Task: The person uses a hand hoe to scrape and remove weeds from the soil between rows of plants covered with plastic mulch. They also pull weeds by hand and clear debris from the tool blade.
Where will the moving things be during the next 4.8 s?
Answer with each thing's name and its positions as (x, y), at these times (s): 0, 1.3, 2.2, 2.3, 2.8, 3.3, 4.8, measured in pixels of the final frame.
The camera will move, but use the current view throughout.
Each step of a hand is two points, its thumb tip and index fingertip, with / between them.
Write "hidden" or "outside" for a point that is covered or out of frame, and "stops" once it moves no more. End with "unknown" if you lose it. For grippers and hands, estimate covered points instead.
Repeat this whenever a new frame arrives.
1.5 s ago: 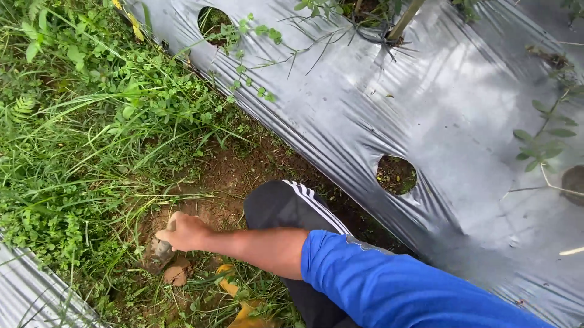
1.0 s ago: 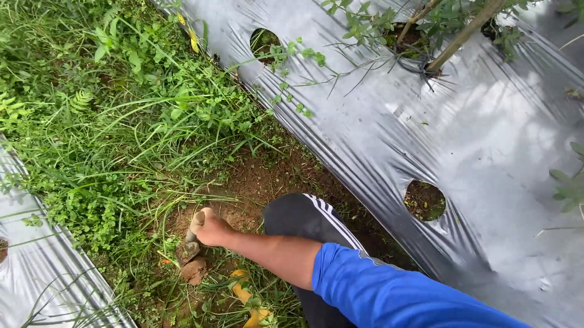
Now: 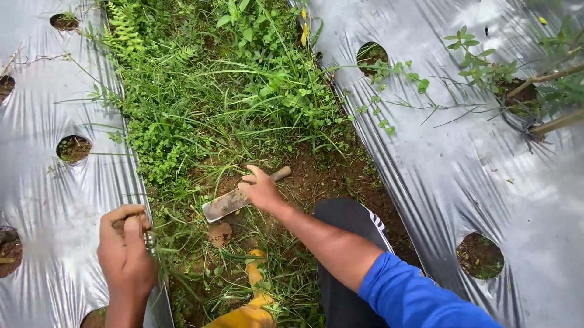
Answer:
bunch of grassy weeds with roots: (149, 241) (244, 179) (249, 182) (251, 182) (258, 170) (260, 167) (241, 186)
left hand: (131, 219)/(141, 208) (248, 178)/(246, 172) (246, 188)/(247, 178) (247, 189)/(250, 179) (250, 183)/(254, 178) (256, 177)/(259, 170) (238, 188)/(239, 182)
right hand: (241, 186)/(249, 164) (254, 180)/(248, 178) (261, 174)/(256, 175) (262, 173)/(257, 175) (264, 159)/(259, 160) (267, 154)/(264, 154) (255, 195)/(251, 186)

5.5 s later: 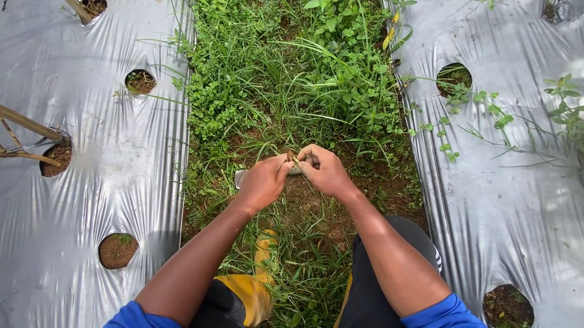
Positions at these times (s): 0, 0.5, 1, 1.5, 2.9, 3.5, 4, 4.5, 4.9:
bunch of grassy weeds with roots: (291, 161) (289, 164) (282, 173) (264, 200) (250, 176) (249, 180) (245, 182) (237, 180) (233, 172)
left hand: (286, 166)/(285, 174) (287, 169)/(284, 179) (275, 179)/(273, 193) (261, 206)/(256, 219) (248, 177)/(249, 178) (246, 179)/(246, 185) (237, 181)/(239, 193) (228, 176)/(226, 186) (223, 174)/(219, 181)
right hand: (304, 166)/(298, 160) (300, 165)/(291, 158) (294, 171)/(286, 172) (273, 193)/(271, 202) (257, 183)/(259, 186) (253, 184)/(252, 187) (260, 183)/(262, 187) (262, 183)/(262, 184) (273, 157)/(275, 166)

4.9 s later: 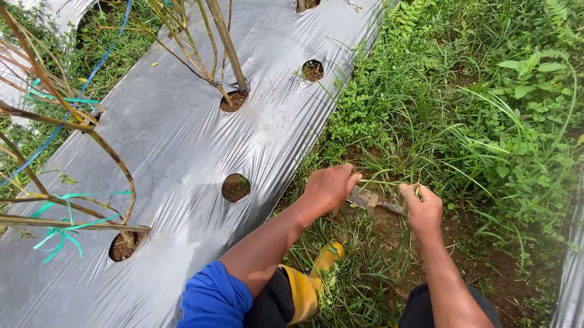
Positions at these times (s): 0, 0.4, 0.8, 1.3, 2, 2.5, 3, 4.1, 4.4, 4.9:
bunch of grassy weeds with roots: (361, 180) (367, 184) (370, 181) (371, 186) (392, 192) (398, 188) (381, 196) (372, 192) (375, 195) (356, 207)
left hand: (358, 179)/(347, 181) (362, 187)/(353, 184) (365, 187)/(358, 177) (378, 191)/(362, 181) (399, 198)/(393, 186) (394, 194)/(390, 187) (365, 205)/(359, 215) (363, 199)/(357, 206) (373, 202)/(358, 211) (346, 214)/(338, 218)
right hand: (403, 187)/(399, 195) (429, 182)/(421, 192) (425, 187)/(423, 196) (376, 234)/(376, 230) (386, 203)/(381, 205) (405, 195)/(400, 204) (407, 190)/(405, 192) (383, 200)/(382, 196) (379, 202)/(379, 196) (361, 211)/(363, 218)

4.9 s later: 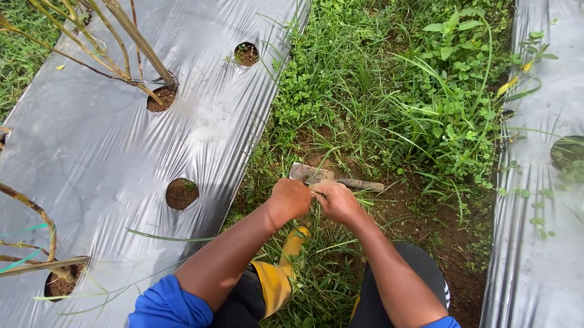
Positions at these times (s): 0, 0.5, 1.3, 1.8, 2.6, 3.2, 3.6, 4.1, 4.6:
bunch of grassy weeds with roots: (310, 191) (325, 187) (350, 175) (348, 174) (327, 184) (324, 177) (329, 173) (328, 175) (333, 171)
left hand: (302, 200)/(296, 204) (313, 195)/(305, 193) (353, 177)/(352, 171) (351, 184)/(345, 183) (317, 194)/(315, 199) (317, 186)/(314, 192) (322, 179)/(316, 189) (319, 171)/(317, 167) (329, 174)/(323, 172)
right hand: (314, 195)/(317, 201) (344, 187)/(338, 194) (348, 183)/(349, 191) (348, 183)/(348, 185) (336, 188)/(337, 194) (329, 182)/(326, 180) (332, 177)/(327, 174) (331, 189)/(334, 196) (324, 189)/(329, 202)

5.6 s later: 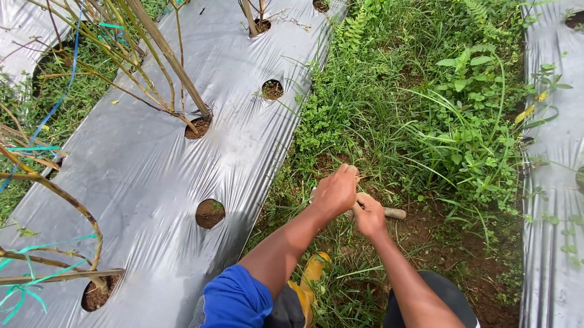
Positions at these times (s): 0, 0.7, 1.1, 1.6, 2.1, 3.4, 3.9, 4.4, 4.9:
left hand: (353, 180)/(353, 182) (363, 184)/(357, 182) (354, 179)/(351, 179) (363, 193)/(351, 191) (346, 196)/(344, 198) (346, 197)/(342, 189) (354, 191)/(350, 185) (353, 192)/(346, 195) (351, 194)/(342, 194)
right hand: (351, 200)/(350, 208) (364, 199)/(360, 207) (364, 201)/(359, 205) (365, 196)/(362, 201) (366, 193)/(362, 198) (368, 200)/(362, 191) (358, 204)/(351, 203) (360, 196)/(354, 194) (357, 199)/(354, 194)

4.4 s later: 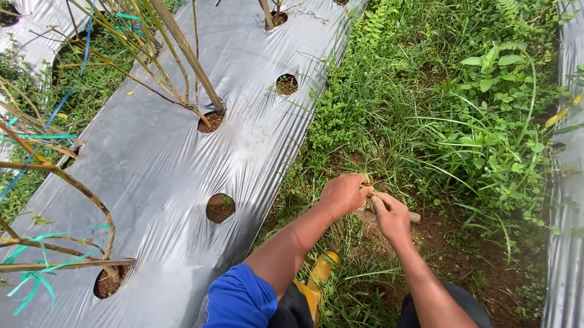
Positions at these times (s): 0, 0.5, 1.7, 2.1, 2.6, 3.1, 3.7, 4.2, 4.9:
bunch of grassy weeds with roots: (369, 185) (365, 187) (365, 188) (363, 186) (362, 186) (358, 184) (350, 183) (355, 182) (370, 182)
left hand: (368, 192)/(361, 195) (366, 195)/(356, 194) (367, 197)/(356, 199) (367, 196)/(354, 201) (363, 195)/(353, 199) (360, 190)/(349, 197) (354, 183)/(344, 192) (355, 183)/(348, 193) (371, 183)/(359, 195)
right hand: (374, 197)/(369, 194) (372, 199)/(369, 195) (369, 199)/(367, 195) (370, 199)/(369, 195) (368, 200)/(367, 196) (363, 198)/(362, 194) (357, 196)/(355, 190) (367, 194)/(366, 189) (383, 192)/(378, 189)

